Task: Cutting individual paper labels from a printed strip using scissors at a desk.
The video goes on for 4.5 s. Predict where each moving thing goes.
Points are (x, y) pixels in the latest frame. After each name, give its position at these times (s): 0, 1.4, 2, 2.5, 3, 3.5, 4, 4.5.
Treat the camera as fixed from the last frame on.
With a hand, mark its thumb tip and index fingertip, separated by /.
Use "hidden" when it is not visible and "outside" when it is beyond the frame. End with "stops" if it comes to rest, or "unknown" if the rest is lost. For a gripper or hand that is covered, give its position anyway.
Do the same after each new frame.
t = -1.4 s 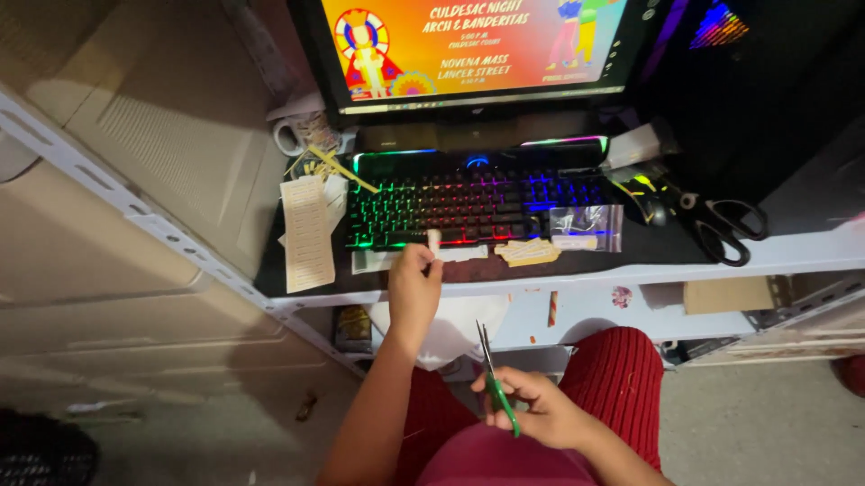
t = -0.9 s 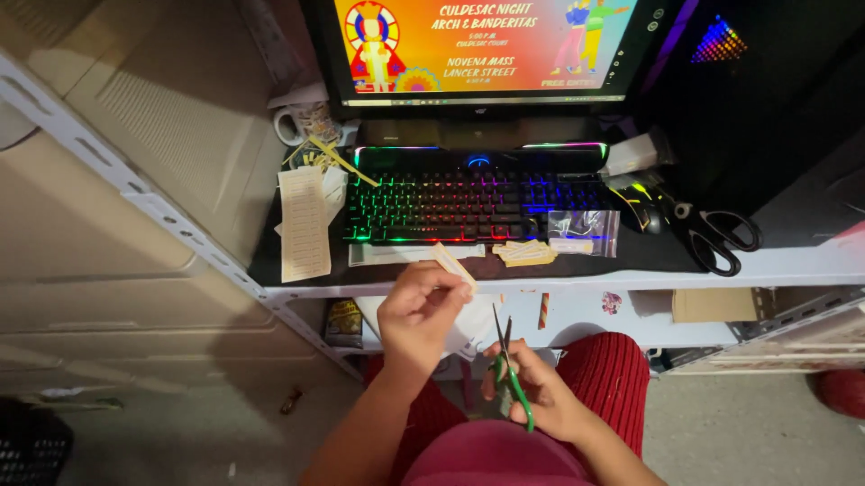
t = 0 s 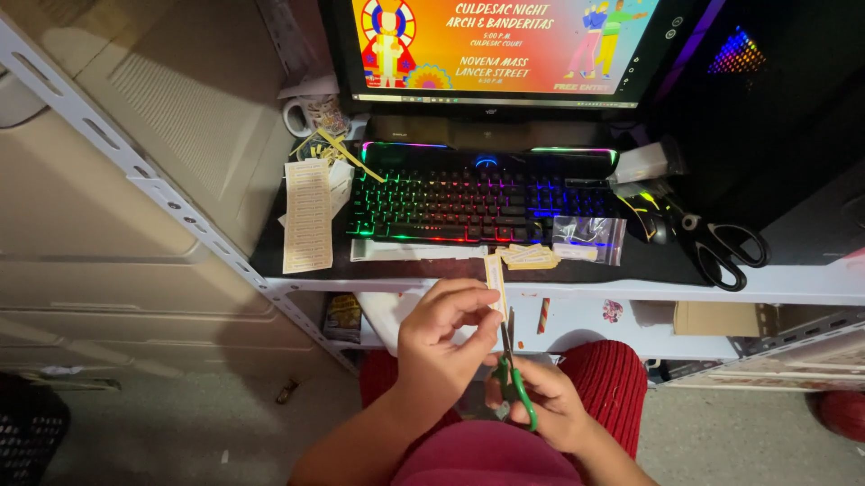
small yellow-edged paper label: (496, 285) (490, 294) (489, 293) (490, 293) (488, 292) (493, 297) (493, 299) (487, 304)
right hand: (512, 412)/(485, 362) (512, 415)/(478, 397) (508, 414)/(482, 405) (504, 411)/(483, 405) (499, 407)/(477, 394) (499, 407)/(479, 394) (499, 405)/(481, 394) (494, 407)/(474, 370)

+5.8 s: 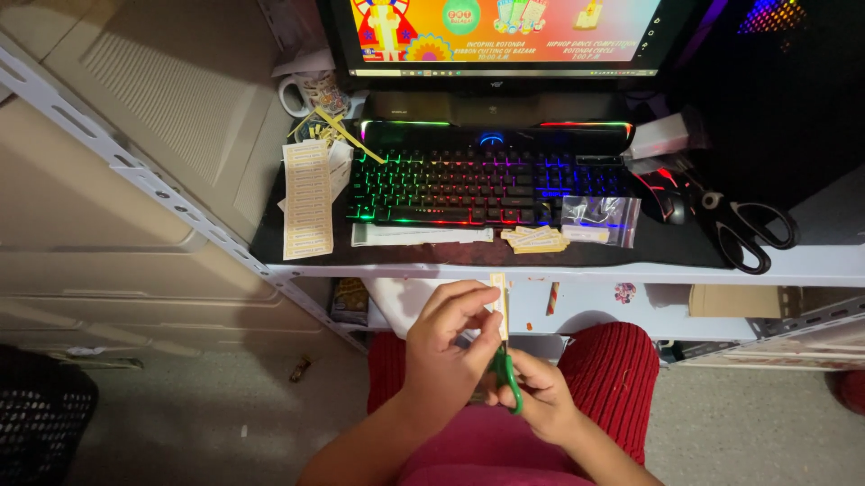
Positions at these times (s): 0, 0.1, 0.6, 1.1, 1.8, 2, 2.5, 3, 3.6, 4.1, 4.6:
green-handled scissors: (506, 352) (507, 351) (506, 351) (503, 355) (509, 343) (526, 332) (548, 299) (557, 281) (503, 354) stops
small yellow-edged paper label: (499, 305) (501, 308) (499, 308) (497, 314) (495, 318) (493, 312) (479, 306) (503, 322) (486, 273) stops
left hand: (495, 317)/(499, 295) (497, 318)/(502, 298) (494, 317)/(499, 298) (491, 311)/(497, 292) (490, 317)/(496, 295) (488, 315)/(488, 286) (482, 312)/(474, 273) (489, 335)/(494, 332) (482, 304)/(483, 287) stops
right hand: (499, 393)/(479, 377) (504, 390)/(485, 377) (501, 389)/(482, 378) (499, 393)/(477, 360) (504, 379)/(486, 356) (516, 380)/(500, 318) (502, 324)/(541, 265) (513, 309)/(549, 246) (504, 404)/(475, 371) (501, 396)/(477, 370) (502, 396)/(473, 364)

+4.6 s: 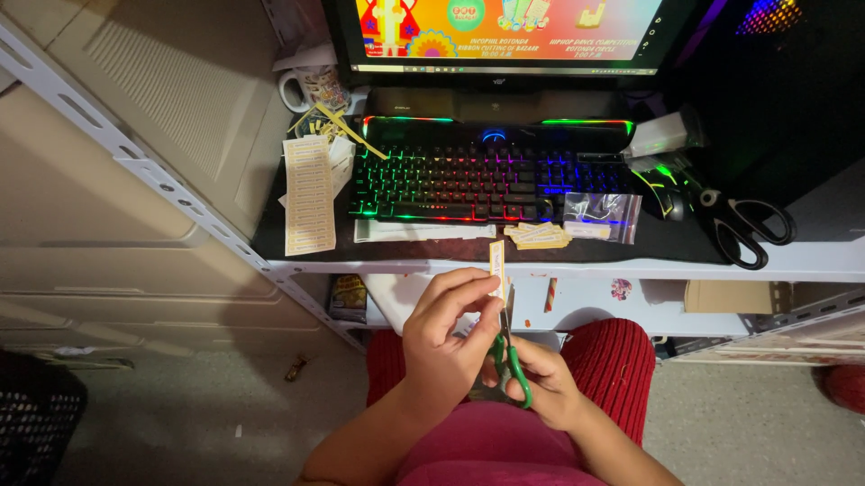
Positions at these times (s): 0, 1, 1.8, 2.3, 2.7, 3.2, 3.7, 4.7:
small yellow-edged paper label: (497, 271) (498, 271) (498, 268) (496, 266) (499, 275) (500, 278) (503, 284) (506, 301)
right hand: (511, 388)/(480, 358) (511, 384)/(479, 362) (506, 377)/(481, 344) stops

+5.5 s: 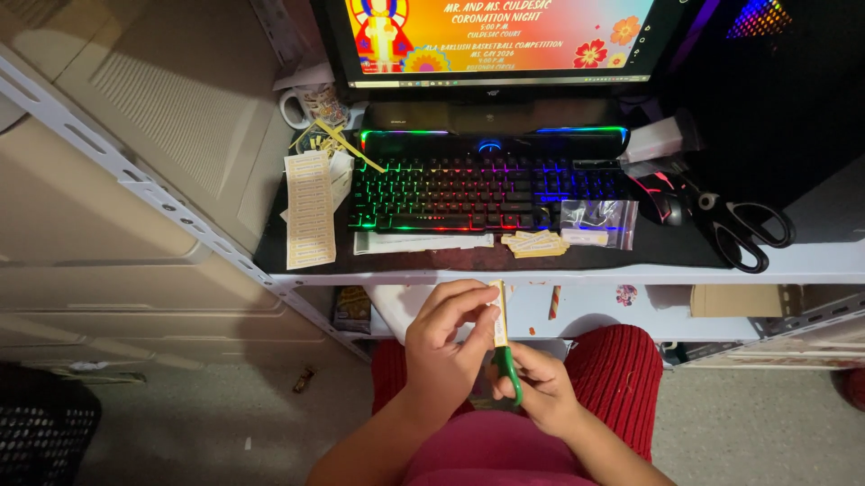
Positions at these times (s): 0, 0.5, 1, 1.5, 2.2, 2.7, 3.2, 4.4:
green-handled scissors: (506, 351) (508, 343) (547, 307) (511, 344) (514, 343) (512, 341) stops
small yellow-edged paper label: (499, 313) (497, 317) (492, 322) (494, 332) (502, 320) (502, 317) stops
left hand: (492, 309)/(496, 293) (490, 312)/(496, 297) (491, 315)/(491, 293) (497, 321)/(491, 301) (503, 324)/(496, 313) (501, 323)/(496, 314) (499, 321)/(494, 313) (495, 317)/(494, 312)
right hand: (502, 385)/(482, 347) (507, 380)/(488, 343) (521, 357)/(513, 288) (516, 395)/(488, 347) (517, 392)/(491, 348) (515, 388)/(489, 348) stops

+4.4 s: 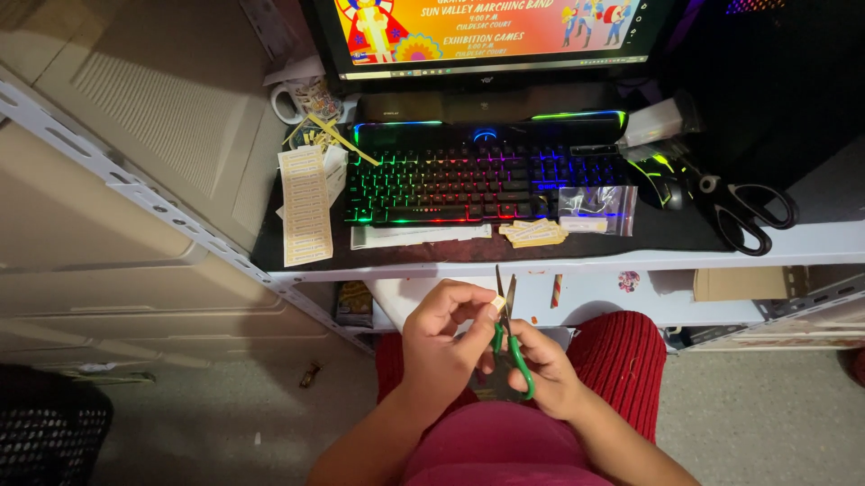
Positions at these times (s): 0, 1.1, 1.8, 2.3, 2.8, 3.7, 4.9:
green-handled scissors: (508, 329) (510, 336) (510, 336) (509, 335) (546, 318) (533, 332) (519, 343)
small yellow-edged paper label: (495, 305) (494, 307) (494, 307) (493, 307) (475, 316) (471, 303) (481, 313)
right hand: (515, 377)/(487, 340) (519, 382)/(486, 344) (517, 384)/(489, 354) (515, 382)/(486, 349) (520, 354)/(515, 300) (527, 385)/(498, 327) (524, 396)/(487, 351)

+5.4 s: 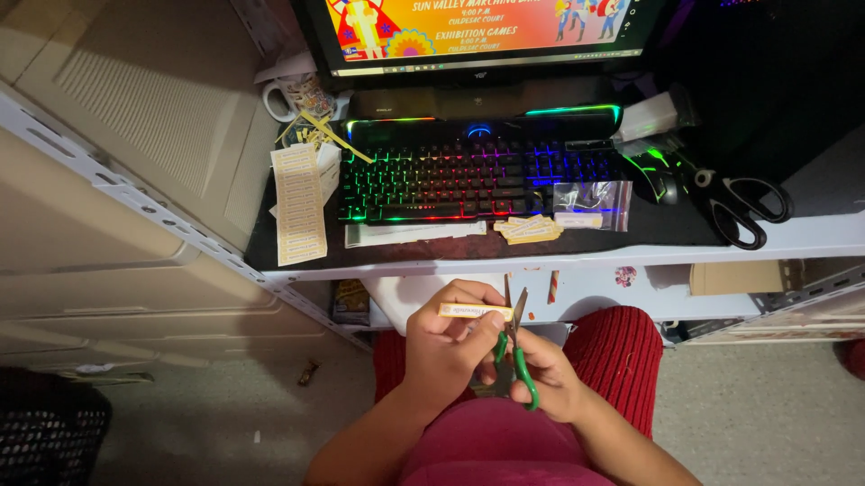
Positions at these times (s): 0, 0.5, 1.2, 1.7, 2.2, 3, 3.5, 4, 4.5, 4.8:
green-handled scissors: (514, 340) (513, 339) (511, 339) (507, 342) (507, 341) (546, 334) (518, 339) stops
small yellow-edged paper label: (476, 312) (474, 311) (474, 295) (479, 288) (480, 287) (503, 327) (502, 337) stops
left hand: (500, 316)/(498, 313) (499, 315)/(495, 314) (490, 309)/(492, 307) (488, 304)/(481, 314) (486, 304)/(477, 313) (498, 307)/(493, 316) (499, 320)/(496, 326) stops
right hand: (516, 392)/(481, 346) (515, 390)/(485, 353) (514, 392)/(485, 354) (511, 393)/(481, 355) (507, 392)/(481, 356) (505, 361)/(519, 312) (512, 387)/(493, 362) (513, 395)/(488, 363) stops

